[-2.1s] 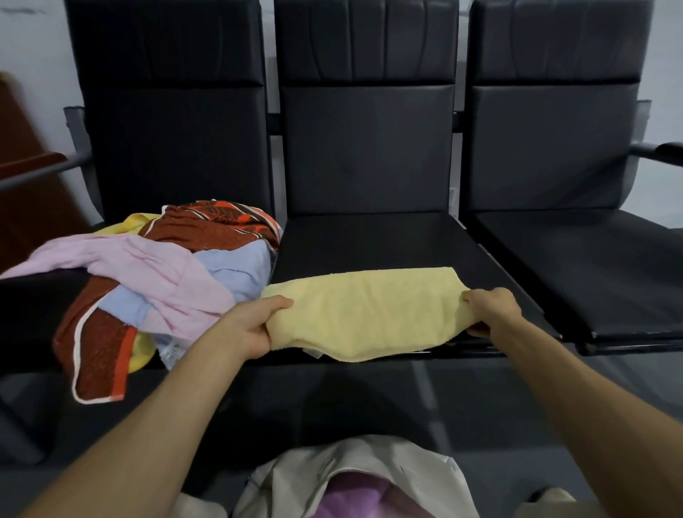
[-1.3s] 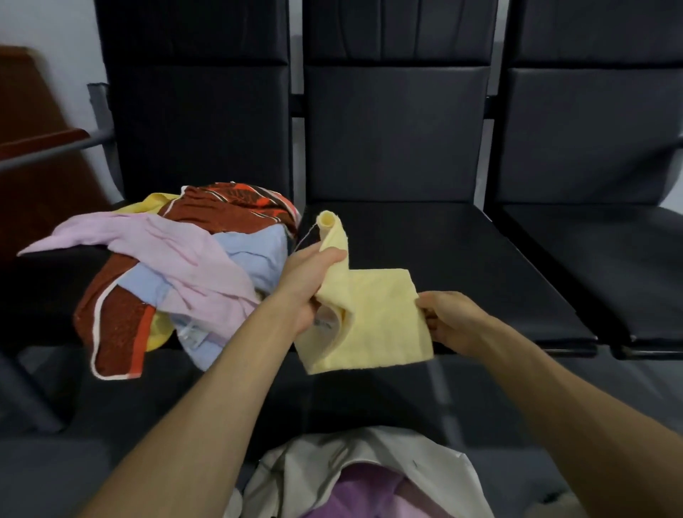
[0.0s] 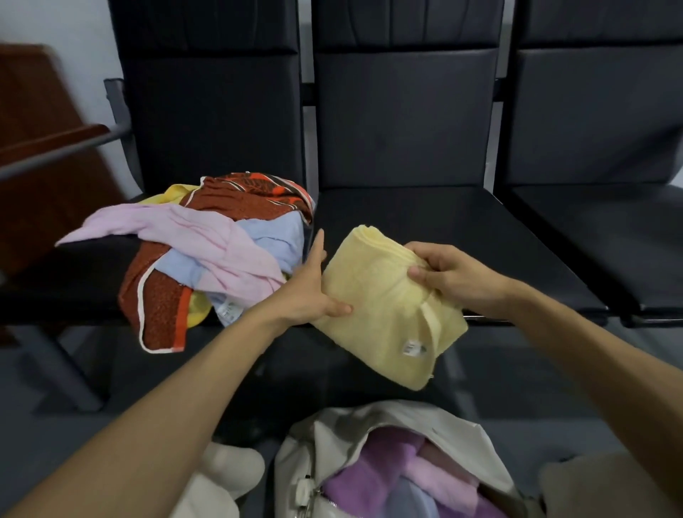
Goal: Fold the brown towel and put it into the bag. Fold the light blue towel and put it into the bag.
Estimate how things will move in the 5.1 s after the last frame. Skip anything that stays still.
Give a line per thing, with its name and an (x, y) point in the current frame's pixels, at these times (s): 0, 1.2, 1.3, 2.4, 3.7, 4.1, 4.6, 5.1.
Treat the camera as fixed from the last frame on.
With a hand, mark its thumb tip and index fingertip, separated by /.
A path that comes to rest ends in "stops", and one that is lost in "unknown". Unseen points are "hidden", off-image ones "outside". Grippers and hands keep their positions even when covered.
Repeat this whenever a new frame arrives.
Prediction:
pale yellow towel: (390, 308) outside outside (444, 473) (441, 465) stops
pink towel: (203, 241) (203, 241) (203, 241) (203, 241) (203, 241) (213, 237) (229, 240) (225, 261)
white bag: (395, 467) outside outside outside (391, 457) stops
left hand: (354, 309)/(326, 233) (434, 437)/(441, 434) (429, 439)/(436, 442) (454, 397)/(446, 390) (223, 301)/(240, 300) (140, 263)/(160, 251) (204, 256)/(219, 257) (261, 262)/(249, 270)
right hand: (402, 268)/(392, 274) (495, 476)/(482, 467) (495, 485)/(483, 476) (411, 467)/(416, 438) (313, 303)/(303, 305) (236, 305)/(243, 299) (297, 244)/(294, 255) (398, 311)/(403, 323)

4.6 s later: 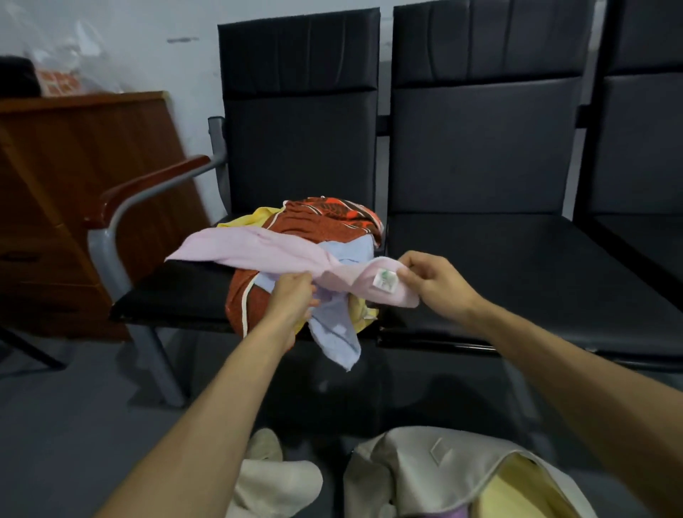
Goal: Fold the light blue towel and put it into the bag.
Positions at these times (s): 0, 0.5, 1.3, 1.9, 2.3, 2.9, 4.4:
pink towel: (304, 260) (302, 279) (311, 291) (352, 301) (402, 326) (409, 339) (415, 368)
left hand: (309, 277)/(319, 278) (354, 285)/(339, 291) (357, 329)/(359, 324) (352, 326)/(361, 333) (389, 340)/(392, 340) (373, 350)/(375, 347) (416, 347)/(434, 348)
right hand: (395, 270)/(392, 281) (498, 342)/(504, 355) (403, 304)/(400, 304) (433, 270)/(432, 285) (522, 306)/(517, 315) (523, 313)/(524, 325) (520, 389)/(519, 394)

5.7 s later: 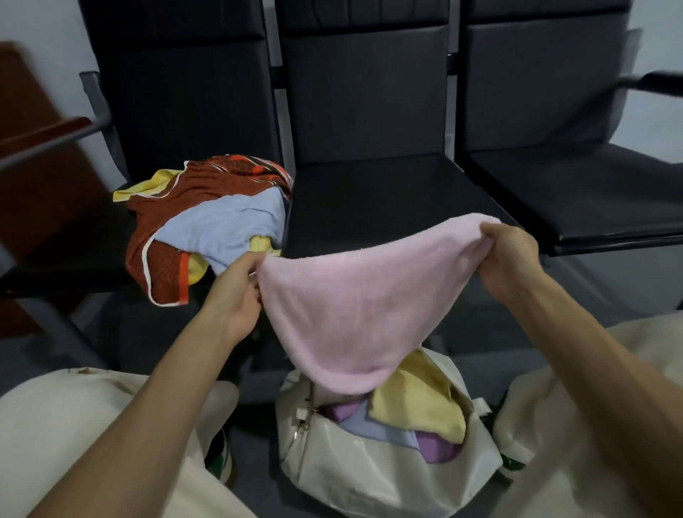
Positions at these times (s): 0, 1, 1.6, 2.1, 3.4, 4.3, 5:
pink towel: (363, 310) (353, 317) (348, 315) (354, 304) (383, 263) (376, 212) (375, 220)
left hand: (272, 257)/(276, 254) (238, 260)/(239, 262) (253, 274)/(251, 254) (246, 252)/(249, 243) (279, 134)/(286, 137) (259, 126)/(262, 122) (292, 159)/(301, 159)
right hand: (477, 227)/(468, 226) (450, 232)/(451, 242) (444, 260)/(433, 253) (470, 237)/(453, 236) (519, 156)/(506, 163) (493, 146)/(487, 127) (458, 144)/(448, 144)

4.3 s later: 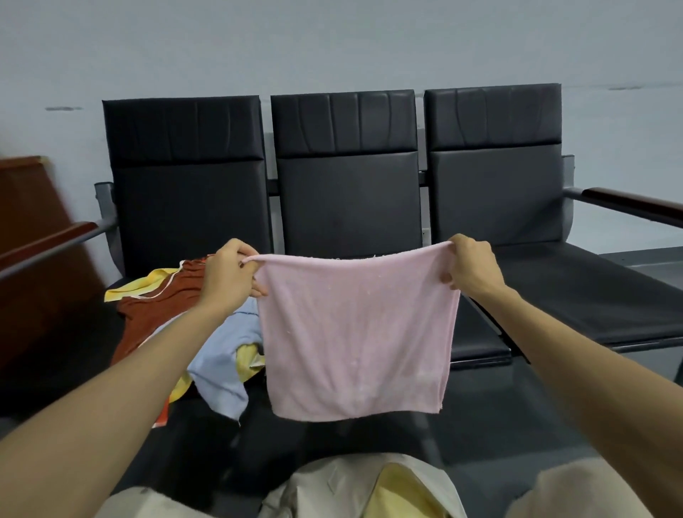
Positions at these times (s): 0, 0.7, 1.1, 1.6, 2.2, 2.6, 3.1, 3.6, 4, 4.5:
pink towel: (357, 333) (358, 331) (362, 349) (356, 338) (356, 344) (358, 345) (353, 348) (331, 352) (349, 350) (356, 352)
left hand: (252, 259)/(255, 256) (281, 274)/(290, 273) (301, 353)/(306, 347) (290, 325)/(298, 320) (306, 363)/(306, 372) (286, 348)/(271, 354) (281, 346)/(268, 347) (260, 314)/(263, 319) (329, 302)/(328, 294) (359, 318)/(368, 323)
right hand: (459, 272)/(452, 255) (431, 261)/(422, 259) (427, 337)/(415, 339) (420, 299)/(408, 297) (439, 337)/(431, 349) (438, 333)/(446, 336) (421, 327)/(429, 330) (388, 340)/(392, 342) (388, 337)/(383, 340) (383, 314)/(375, 336)

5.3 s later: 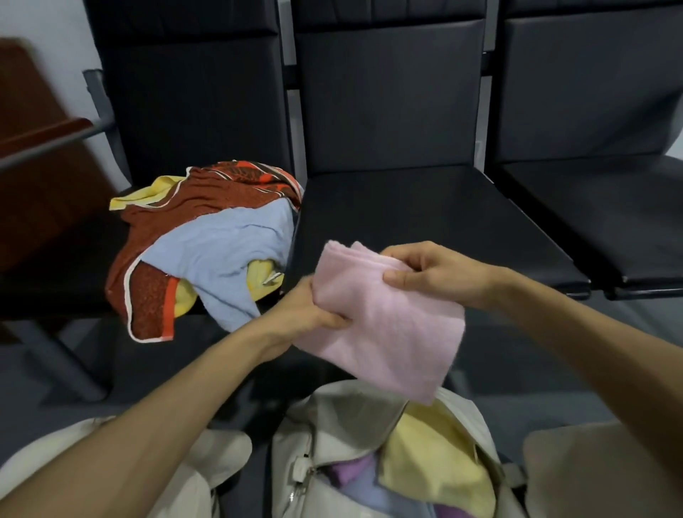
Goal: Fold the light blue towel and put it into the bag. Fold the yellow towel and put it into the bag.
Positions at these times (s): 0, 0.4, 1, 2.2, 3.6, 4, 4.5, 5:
pink towel: (384, 323) (415, 397) (413, 490) (365, 444) (367, 438) stops
brown towel: (187, 206) (187, 206) (187, 206) (187, 206) (187, 206) (187, 206) (178, 213) (169, 203)
white bag: (390, 457) (390, 457) (395, 492) (400, 490) (380, 426) stops
left hand: (351, 326)/(339, 275) (352, 400)/(356, 385) (359, 463)/(360, 436) (328, 402)/(323, 411) (314, 370)/(322, 361) (174, 305)/(188, 301) (131, 311)/(120, 312) outside/(19, 214)
right hand: (380, 274)/(375, 281) (428, 358)/(432, 368) (444, 438)/(441, 445) (350, 492)/(343, 461) (378, 366)/(359, 368) (271, 285)/(262, 287) (220, 288)/(224, 272) (168, 251)/(170, 254)

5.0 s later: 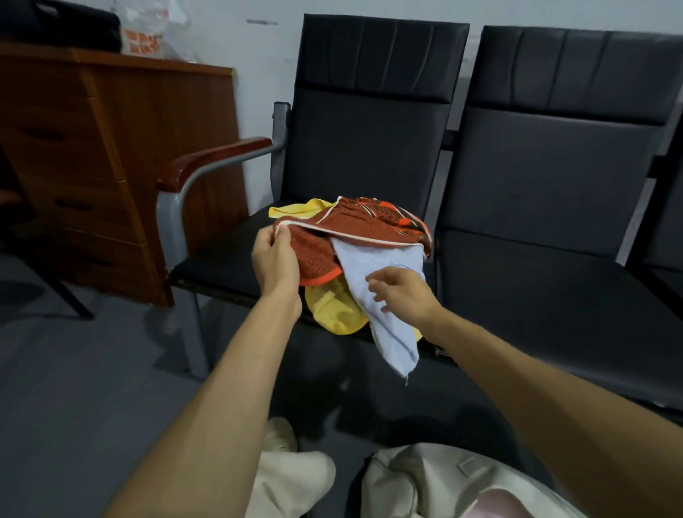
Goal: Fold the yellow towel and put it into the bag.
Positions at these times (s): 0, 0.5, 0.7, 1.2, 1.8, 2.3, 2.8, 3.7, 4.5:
brown towel: (341, 230) (357, 240) (380, 243) (469, 296) (476, 340) (480, 346) (487, 375) (493, 384) (501, 383)
left hand: (280, 224)/(292, 223) (366, 243)/(374, 254) (391, 244)/(406, 260) (452, 281)/(456, 271) (469, 317)/(439, 310) (507, 312)/(508, 315) (491, 322)/(492, 307) (481, 352)/(494, 343) (447, 319)/(453, 326)
right hand: (373, 280)/(365, 281) (369, 234)/(373, 241) (434, 204)/(426, 189) (603, 264)/(590, 248) (662, 324)/(664, 347) (650, 392)/(643, 381) (630, 363)/(618, 367) outside/(680, 381) outside

